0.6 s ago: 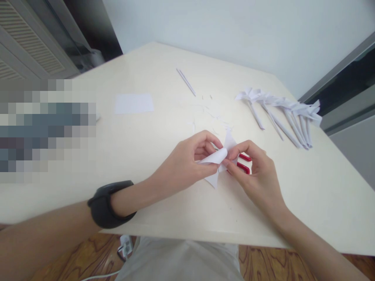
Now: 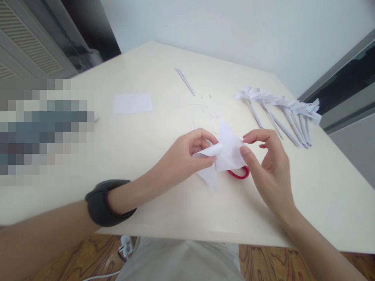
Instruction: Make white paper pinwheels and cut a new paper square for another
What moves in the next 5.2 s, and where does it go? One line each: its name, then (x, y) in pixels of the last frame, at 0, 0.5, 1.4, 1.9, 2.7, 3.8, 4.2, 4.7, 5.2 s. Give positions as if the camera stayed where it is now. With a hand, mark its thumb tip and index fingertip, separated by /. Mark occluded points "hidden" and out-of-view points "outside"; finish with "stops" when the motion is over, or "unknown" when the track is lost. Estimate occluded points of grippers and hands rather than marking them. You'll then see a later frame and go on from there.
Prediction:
white paper pinwheel head: (220, 155) (221, 153) (218, 157) (217, 157) (209, 176) (204, 189) stops
left hand: (215, 159)/(218, 147) (214, 157)/(216, 146) (218, 163)/(220, 151) (218, 161)/(219, 151) (210, 172)/(220, 161) (205, 187)/(216, 178) (206, 189)/(222, 183) (203, 190)/(223, 181) (204, 191)/(221, 188)
right hand: (245, 148)/(246, 143) (249, 147)/(250, 138) (228, 159)/(224, 158) (233, 162)/(220, 161) (229, 168)/(230, 152) (212, 185)/(212, 187) (213, 188)/(212, 190) stops

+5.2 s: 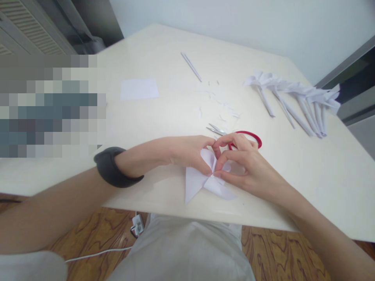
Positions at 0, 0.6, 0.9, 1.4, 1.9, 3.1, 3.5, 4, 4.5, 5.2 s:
white paper pinwheel head: (211, 175) (211, 175) (211, 170) (217, 155) (221, 153) (240, 134) (237, 136) (236, 139) (234, 137) (243, 135)
left hand: (211, 174)/(229, 172) (215, 174)/(237, 166) (213, 169)/(232, 155) (214, 155)/(226, 137) (221, 155)/(231, 135) (236, 142)/(226, 140) (237, 151)/(224, 141) (237, 150)/(233, 134) (234, 145)/(229, 129) (234, 125)/(232, 132)
right hand: (219, 172)/(218, 176) (220, 172)/(220, 175) (222, 169)/(220, 159) (224, 157)/(222, 147) (226, 154)/(226, 152) (247, 134)/(243, 135) (243, 137)/(240, 134) (240, 138)/(236, 132) (239, 139)/(233, 133) (249, 136)/(247, 137)

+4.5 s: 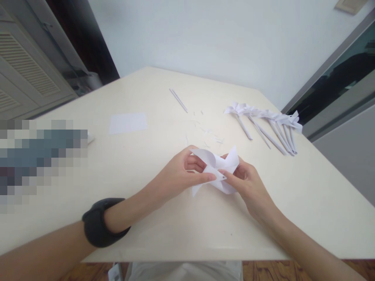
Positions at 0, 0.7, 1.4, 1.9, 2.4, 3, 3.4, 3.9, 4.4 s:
left hand: (215, 177)/(211, 161) (213, 160)/(213, 166) (216, 174)/(211, 168) (211, 175)/(205, 170) (214, 174)/(206, 166) (216, 173)/(209, 160) (215, 172)/(207, 158) stops
right hand: (220, 170)/(216, 164) (228, 166)/(228, 167) (225, 168)/(222, 165) (223, 168)/(222, 167) (220, 169)/(217, 163) (218, 171)/(213, 164) (218, 171)/(215, 168) stops

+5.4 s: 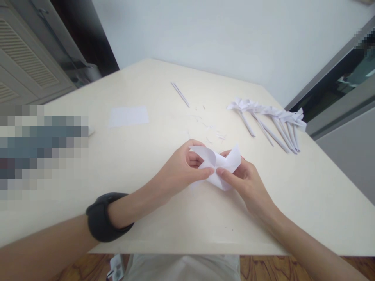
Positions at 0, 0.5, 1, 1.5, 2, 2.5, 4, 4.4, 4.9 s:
white paper pinwheel head: (215, 167) (215, 167) (210, 166) (206, 161) (205, 160) (207, 159) (204, 166) (201, 167) (200, 165)
small pin: (196, 108) (196, 108) (196, 108) (196, 108) hidden hidden (210, 163) hidden hidden
left hand: (215, 168)/(210, 153) (214, 168)/(209, 156) (206, 164)/(203, 154) (203, 162)/(206, 151) (202, 160)/(211, 152) (204, 158)/(209, 151) (203, 169)/(214, 163) (202, 168)/(207, 166) (206, 165)/(206, 168)
right hand: (219, 170)/(218, 165) (218, 169)/(218, 165) (215, 167)/(217, 165) (210, 102)/(211, 101) (200, 102)/(203, 99) unknown

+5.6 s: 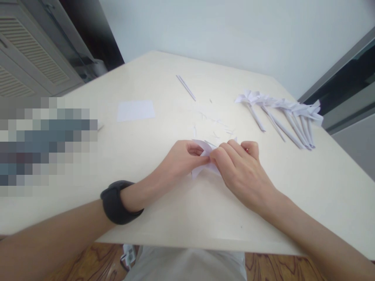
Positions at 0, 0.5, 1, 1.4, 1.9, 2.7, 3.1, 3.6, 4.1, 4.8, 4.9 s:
white paper pinwheel head: (207, 159) (208, 160) (207, 160) (208, 159) (209, 159) (207, 160) (208, 162) (207, 162) (207, 164) (217, 153) (218, 153)
left hand: (213, 160)/(215, 161) (217, 159)/(217, 160) (215, 162)/(215, 164) (212, 160)/(215, 158) (210, 158)/(215, 156) (208, 158)/(216, 154) (208, 160)/(216, 154) (208, 161)/(216, 155) (213, 164)/(218, 160) (218, 152)/(216, 141) (218, 151)/(215, 138)
right hand: (227, 158)/(219, 167) (224, 158)/(218, 169) (223, 162)/(218, 172) (224, 163)/(212, 166) (230, 157)/(226, 166) (230, 161)/(225, 168) (228, 160)/(225, 169) (225, 161)/(222, 170) (224, 161)/(221, 168) (232, 146)/(226, 146) (228, 152)/(221, 148)

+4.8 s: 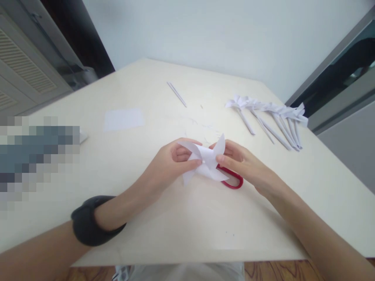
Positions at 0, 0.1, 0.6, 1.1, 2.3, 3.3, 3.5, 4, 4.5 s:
white paper pinwheel head: (204, 161) (205, 161) (206, 161) (212, 154) (218, 149) (218, 150) (218, 148) (217, 150) (221, 147)
left hand: (205, 160)/(204, 148) (204, 159)/(202, 146) (206, 161)/(201, 147) (210, 163)/(204, 141) (193, 148)/(200, 143) (174, 136)/(180, 135) (172, 134)/(177, 135) (170, 136)/(177, 137) (172, 124)/(179, 115)
right hand: (218, 154)/(214, 153) (213, 160)/(208, 155) (210, 163)/(205, 157) (216, 155)/(208, 149) (222, 145)/(213, 146) (224, 145)/(213, 144) (224, 145)/(213, 144) (222, 146)/(213, 144) (228, 144)/(219, 141)

